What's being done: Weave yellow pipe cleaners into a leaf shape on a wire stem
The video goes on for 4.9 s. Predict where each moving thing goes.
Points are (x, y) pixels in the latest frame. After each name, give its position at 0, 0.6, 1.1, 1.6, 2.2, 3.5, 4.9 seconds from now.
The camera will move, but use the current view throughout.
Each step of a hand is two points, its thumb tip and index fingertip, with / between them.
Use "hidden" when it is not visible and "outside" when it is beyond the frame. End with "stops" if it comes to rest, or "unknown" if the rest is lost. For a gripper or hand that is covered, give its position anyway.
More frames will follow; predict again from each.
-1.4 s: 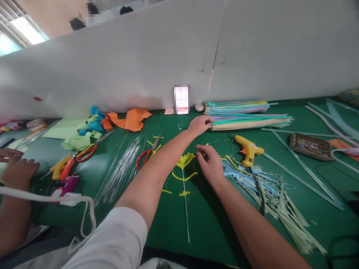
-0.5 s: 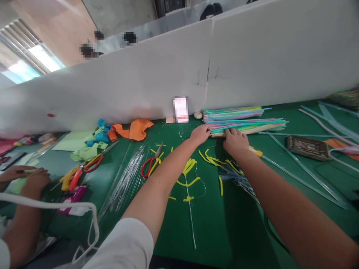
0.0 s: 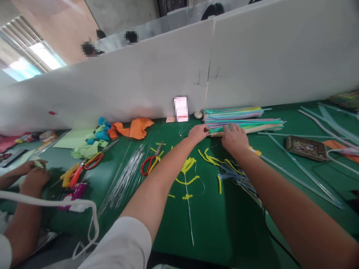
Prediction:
long yellow pipe cleaner: hidden hidden hidden (229, 131) (167, 129) (157, 157) (145, 156)
left hand: (208, 133)/(208, 132) (209, 132)/(210, 132) (209, 130)/(209, 132) (206, 132)/(207, 133) (143, 132)/(143, 133) (177, 158)/(179, 155) (159, 151)/(163, 149)
right hand: (225, 135)/(224, 128) (221, 137)/(222, 126) (224, 134)/(223, 129) (226, 134)/(226, 129) (221, 135)/(226, 127) (189, 161)/(185, 157) (198, 157)/(198, 156)

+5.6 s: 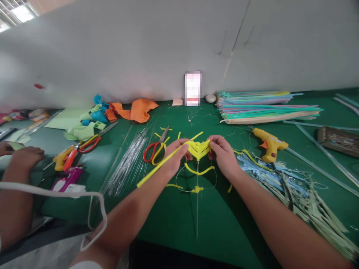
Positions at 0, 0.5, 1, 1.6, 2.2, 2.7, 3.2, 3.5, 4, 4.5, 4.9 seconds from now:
long yellow pipe cleaner: (171, 156) (170, 156) (171, 156) (169, 156) (170, 155) (157, 139) (160, 138) (166, 139) (161, 138) (167, 141) (171, 141)
left hand: (189, 144)/(192, 143) (191, 146)/(191, 146) (192, 145)/(192, 147) (192, 145)/(192, 152) (186, 142)/(190, 148) (172, 135)/(181, 135) (164, 134)/(173, 141) (172, 136)/(180, 143) (167, 136)/(173, 142) (168, 136)/(174, 143) (175, 138)/(181, 145)
right hand: (209, 142)/(208, 142) (204, 144)/(205, 149) (205, 143)/(206, 149) (203, 144)/(202, 150) (201, 147)/(199, 149) (210, 142)/(210, 144) stops

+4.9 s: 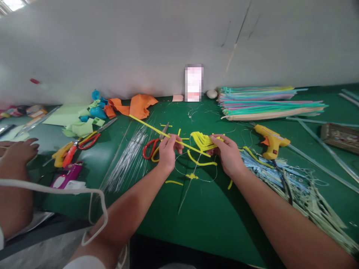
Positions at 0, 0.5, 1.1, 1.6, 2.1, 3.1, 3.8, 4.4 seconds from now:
woven yellow leaf on a wire stem: (203, 143) (204, 143) (203, 145) (195, 137) (197, 138) (202, 139) stops
long yellow pipe cleaner: (171, 137) (184, 143) (186, 144) (173, 137) (175, 138) (149, 132) (163, 145) (163, 147)
left hand: (175, 134)/(181, 141) (188, 141)/(191, 146) (196, 148)/(194, 147) (190, 142)/(187, 141) (187, 139)/(185, 139) (176, 138)/(176, 136) (191, 146)/(190, 146) (187, 141)/(188, 136)
right hand: (211, 137)/(210, 138) (212, 136)/(211, 138) (211, 137)/(208, 137) (203, 143)/(211, 132) (211, 140)/(210, 138) (214, 136)/(213, 141) stops

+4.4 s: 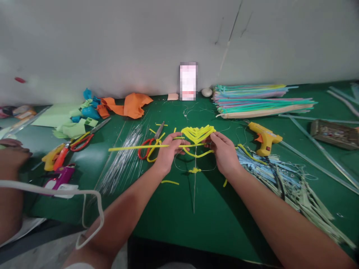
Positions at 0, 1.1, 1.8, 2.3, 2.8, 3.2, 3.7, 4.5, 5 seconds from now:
left hand: (182, 140)/(183, 135) (190, 147)/(189, 143) (186, 143)/(184, 139) stops
right hand: (210, 133)/(208, 137) (205, 137)/(205, 139) (203, 140)/(203, 141) (205, 142)/(206, 142) (210, 142)/(209, 136) (208, 141)/(211, 134) (206, 138)/(210, 132) (205, 143)/(210, 131) (209, 144)/(206, 131)

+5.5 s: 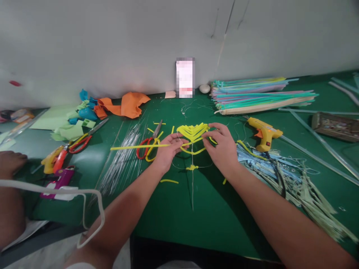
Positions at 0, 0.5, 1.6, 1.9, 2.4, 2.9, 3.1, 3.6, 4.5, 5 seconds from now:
woven yellow leaf on a wire stem: (192, 134) (193, 135) (192, 135) (189, 133) (186, 132) (190, 137) (191, 139) (191, 142) stops
long yellow pipe cleaner: (162, 146) (169, 146) (173, 144) (184, 138) (182, 139) (185, 141) (187, 144) (189, 148) (189, 148) (191, 139)
left hand: (184, 141)/(182, 136) (188, 143)/(185, 138) (188, 144)/(185, 138) (183, 139)/(181, 137) (181, 138)/(180, 138) (183, 143)/(176, 131) (182, 144)/(182, 144) (183, 148)/(187, 145) (186, 146)/(189, 138) (190, 145)/(196, 142)
right hand: (206, 140)/(202, 139) (206, 138)/(207, 136) (207, 135)/(207, 137) (217, 131)/(217, 132) (202, 138)/(200, 135) (205, 143)/(200, 139) (203, 145)/(199, 141) (200, 149)/(196, 148) (198, 147)/(196, 147) (197, 143)/(192, 142)

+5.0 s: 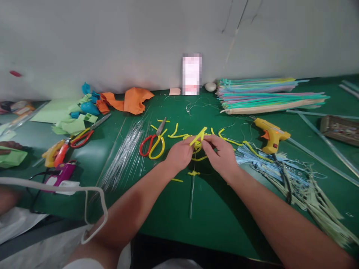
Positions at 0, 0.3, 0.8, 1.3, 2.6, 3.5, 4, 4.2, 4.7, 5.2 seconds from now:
long yellow pipe cleaner: (197, 138) (200, 138) (203, 141) (204, 140) (206, 140) (199, 142) stops
left hand: (195, 144)/(202, 141) (194, 146)/(201, 141) (201, 155)/(202, 144) (206, 143)/(206, 141) (208, 141)/(209, 141) (198, 132)/(199, 135) (196, 126)/(194, 127) (194, 125)/(193, 126) (197, 126)/(194, 127) (199, 128)/(197, 129)
right hand: (203, 142)/(198, 141) (202, 144)/(199, 142) (204, 143)/(203, 148) (202, 146)/(199, 150) (200, 148)/(200, 150) (194, 159)/(193, 154) (193, 158)/(199, 157) (194, 158)/(196, 153) (194, 157)/(195, 156) (196, 152)/(196, 153)

